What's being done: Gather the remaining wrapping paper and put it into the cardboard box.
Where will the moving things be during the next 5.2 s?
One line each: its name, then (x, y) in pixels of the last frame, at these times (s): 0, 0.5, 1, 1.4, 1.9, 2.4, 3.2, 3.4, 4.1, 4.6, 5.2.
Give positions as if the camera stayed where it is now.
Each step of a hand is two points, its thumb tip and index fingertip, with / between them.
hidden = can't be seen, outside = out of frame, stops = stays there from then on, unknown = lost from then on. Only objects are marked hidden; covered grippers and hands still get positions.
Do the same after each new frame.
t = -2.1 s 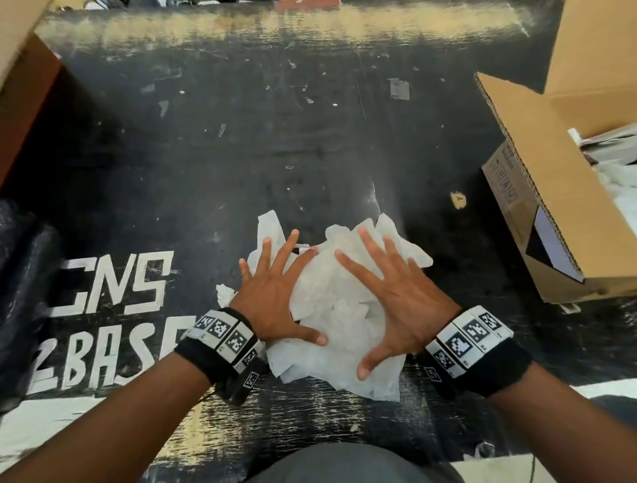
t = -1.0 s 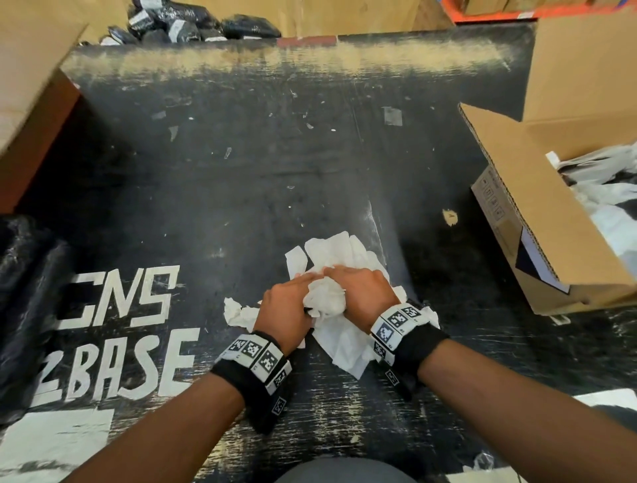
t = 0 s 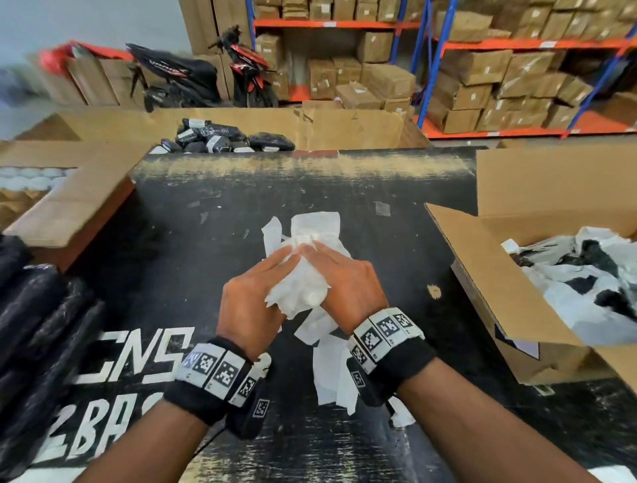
bunch of white wrapping paper: (302, 276) (424, 242) outside outside outside (584, 285) outside outside hidden hidden hidden
flat torn white paper piece: (336, 376) (336, 376) (336, 376) (336, 376) (336, 376) (336, 376) (336, 376) (336, 376) (336, 376) (336, 376) (319, 354)
small crumpled white paper scrap: (263, 362) (263, 362) (263, 362) (263, 362) (263, 362) (263, 362) (263, 362) (263, 362) (263, 362) (263, 362) (282, 367)
left hand: (289, 292)/(298, 260) (389, 283)/(436, 206) outside outside outside (567, 323)/(544, 260) outside/(591, 250) outside/(635, 220) (525, 348)/(446, 285) (288, 402)/(214, 378) (298, 373)/(286, 345)
right hand: (306, 280)/(301, 248) (439, 245)/(421, 204) outside outside outside (625, 312)/(576, 262) outside/(612, 263) outside (627, 425)/(549, 330) (388, 451)/(407, 366) (332, 374)/(321, 351)

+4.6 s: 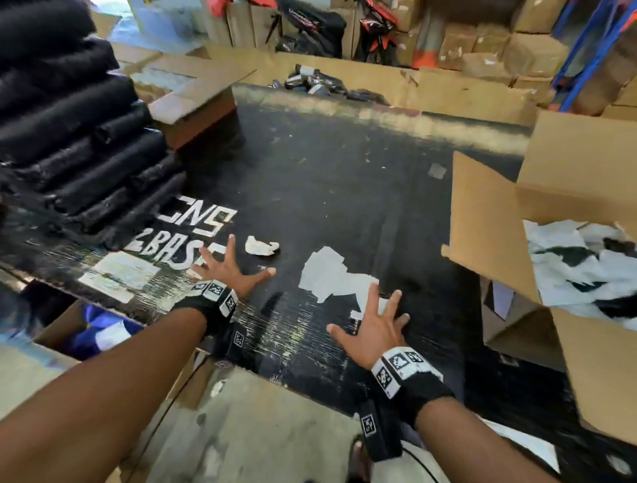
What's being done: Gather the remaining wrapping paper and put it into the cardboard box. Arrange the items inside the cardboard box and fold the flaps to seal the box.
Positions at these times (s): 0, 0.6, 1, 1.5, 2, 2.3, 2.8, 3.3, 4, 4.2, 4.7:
flat torn white paper piece: (336, 279) (319, 261) (327, 262) (372, 293) outside outside hidden hidden hidden hidden hidden
small crumpled white paper scrap: (261, 246) (288, 259) (297, 259) (332, 272) (550, 257) outside hidden hidden hidden hidden hidden
left hand: (274, 270)/(232, 235) (294, 264)/(294, 244) (283, 267)/(307, 254) (312, 280)/(353, 269) (535, 258)/(630, 257) outside outside (568, 317)/(585, 255) outside outside/(635, 214) (522, 251)/(478, 203)
right hand: (329, 326)/(375, 281) (318, 272)/(318, 256) (344, 265)/(335, 264) (380, 323)/(370, 285) outside outside outside outside/(616, 268) outside outside outside

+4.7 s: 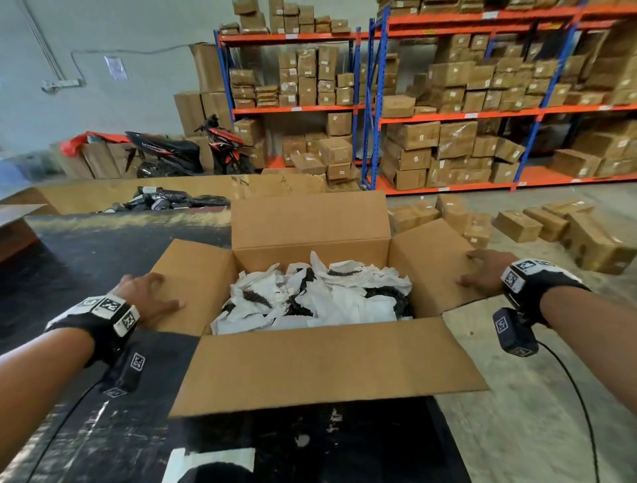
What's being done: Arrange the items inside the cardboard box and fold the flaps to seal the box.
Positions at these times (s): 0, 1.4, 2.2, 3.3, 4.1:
left hand: (185, 300)/(158, 275) (214, 293)/(212, 312) (247, 298)/(219, 300) (313, 318)/(312, 283) (256, 294)/(246, 267)
right hand: (456, 277)/(472, 251) (418, 285)/(427, 299) (393, 284)/(415, 273) (310, 214)/(322, 191) (383, 280)/(385, 258)

